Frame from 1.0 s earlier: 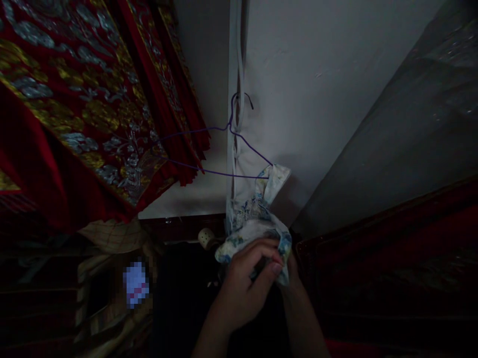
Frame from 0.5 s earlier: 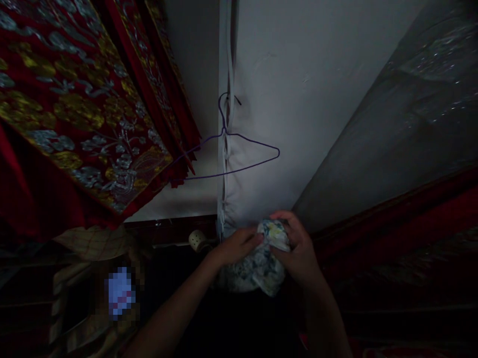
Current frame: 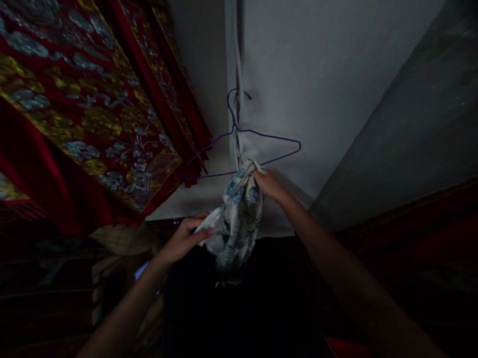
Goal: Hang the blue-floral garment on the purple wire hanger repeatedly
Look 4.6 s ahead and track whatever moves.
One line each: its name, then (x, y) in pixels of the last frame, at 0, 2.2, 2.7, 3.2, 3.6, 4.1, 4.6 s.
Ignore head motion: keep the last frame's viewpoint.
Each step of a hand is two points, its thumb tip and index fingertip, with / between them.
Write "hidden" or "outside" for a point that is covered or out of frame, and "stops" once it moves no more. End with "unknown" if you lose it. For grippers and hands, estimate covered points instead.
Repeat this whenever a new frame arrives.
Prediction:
blue floral garment: (238, 221) (247, 174) (210, 263) (243, 212) (233, 205) (236, 203) (242, 209)
purple wire hanger: (239, 147) (215, 113) (200, 191) (272, 155) (245, 153) stops
left hand: (215, 231)/(211, 241) (194, 140)/(188, 150) (224, 142)/(250, 180) (199, 181)/(215, 183) (221, 208)/(214, 201) (233, 234)/(228, 226) (221, 245)/(212, 230)
right hand: (253, 168)/(249, 170) (351, 110)/(294, 122) (234, 214)/(238, 164) (286, 185)/(306, 152) (275, 185)/(280, 145) (255, 228)/(249, 243) (251, 250)/(255, 262)

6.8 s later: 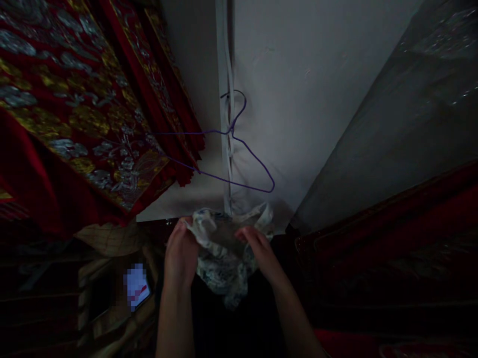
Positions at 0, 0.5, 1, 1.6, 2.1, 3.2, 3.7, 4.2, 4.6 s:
blue floral garment: (226, 254) (241, 263) (213, 225) (234, 219) (251, 208) (242, 196) (248, 190) (256, 181) (208, 273)
purple wire hanger: (227, 154) (227, 154) (227, 154) (248, 155) (246, 151) (237, 140) (247, 127) (265, 104) (184, 218)
left hand: (188, 225)/(193, 228) (230, 234)/(239, 223) (191, 229)/(198, 222) (199, 172)/(206, 150) (193, 156)/(200, 162) unknown
right hand: (243, 229)/(238, 243) (236, 249)/(232, 240) unknown

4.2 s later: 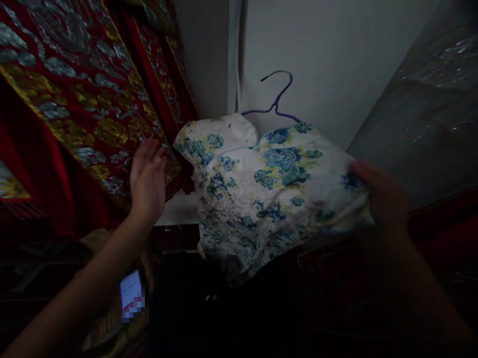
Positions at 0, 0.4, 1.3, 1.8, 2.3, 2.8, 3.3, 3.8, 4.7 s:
blue floral garment: (261, 194) (211, 285) (227, 196) (235, 206) (237, 202) (236, 201) (237, 202) (241, 204) (275, 201)
purple wire hanger: (273, 123) (191, 226) (216, 139) (234, 163) stops
left hand: (165, 157)/(163, 144) (220, 210)/(229, 214) (186, 189)/(191, 179) (235, 233)/(237, 233) (240, 253)/(248, 252) (237, 249)/(228, 241) (239, 235)/(236, 241) (247, 168)/(243, 175) (238, 196)/(233, 195)
right hand: (350, 172)/(339, 172) (233, 309)/(222, 286) (289, 128)/(288, 140) (300, 162)/(299, 168) (239, 261)/(236, 253) (238, 255)/(242, 264) (238, 255)/(243, 264) (249, 230)/(251, 230) (399, 174)/(389, 181)

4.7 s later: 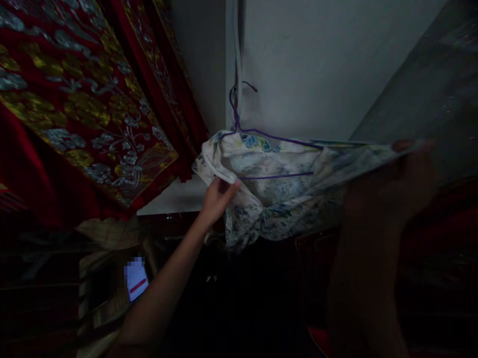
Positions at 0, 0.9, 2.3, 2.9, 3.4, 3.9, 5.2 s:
blue floral garment: (276, 187) (232, 256) (239, 210) (241, 201) (244, 193) (236, 192) (230, 202)
purple wire hanger: (246, 149) (246, 149) (252, 149) (243, 143) (232, 139) (232, 139) (257, 156)
left hand: (238, 183)/(232, 183) (237, 257)/(240, 250) (191, 183)/(200, 168) (204, 161)/(210, 162) (178, 142)/(180, 144) (186, 155)/(187, 151) unknown
right hand: (416, 155)/(406, 162) (242, 226)/(228, 248) (275, 176)/(279, 182) (301, 156)/(301, 137) unknown

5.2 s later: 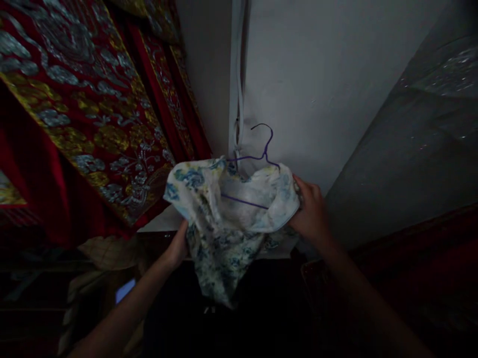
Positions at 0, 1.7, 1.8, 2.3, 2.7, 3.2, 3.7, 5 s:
blue floral garment: (232, 221) (217, 219) (218, 225) (236, 215) (230, 208) (232, 209) (242, 231) (241, 239)
purple wire hanger: (258, 177) (242, 170) stops
right hand: (278, 203)/(290, 174) (233, 259)/(237, 271) (237, 260)/(239, 273) (249, 228)/(246, 236) (256, 177)/(251, 184) (242, 205)/(245, 214) (228, 263)/(232, 273) (247, 199)/(257, 204)

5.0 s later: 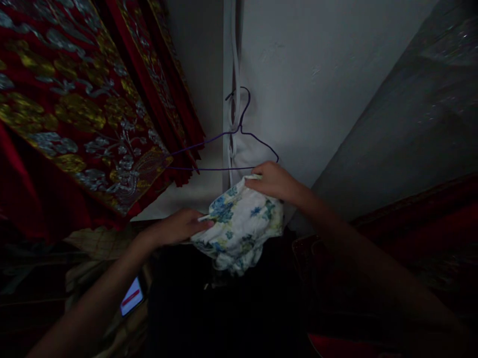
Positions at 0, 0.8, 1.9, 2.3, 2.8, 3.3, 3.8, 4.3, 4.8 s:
blue floral garment: (240, 224) (237, 219) (249, 205) hidden hidden hidden (214, 257) (229, 214) (235, 198)
purple wire hanger: (238, 149) (264, 149) (250, 145) hidden hidden hidden hidden (236, 160) (233, 151)
left hand: (214, 225)/(201, 235) (200, 191)/(205, 190) (208, 157)/(210, 164) unknown
right hand: (245, 183)/(255, 189) (268, 180)/(271, 182) (312, 168)/(314, 149) unknown

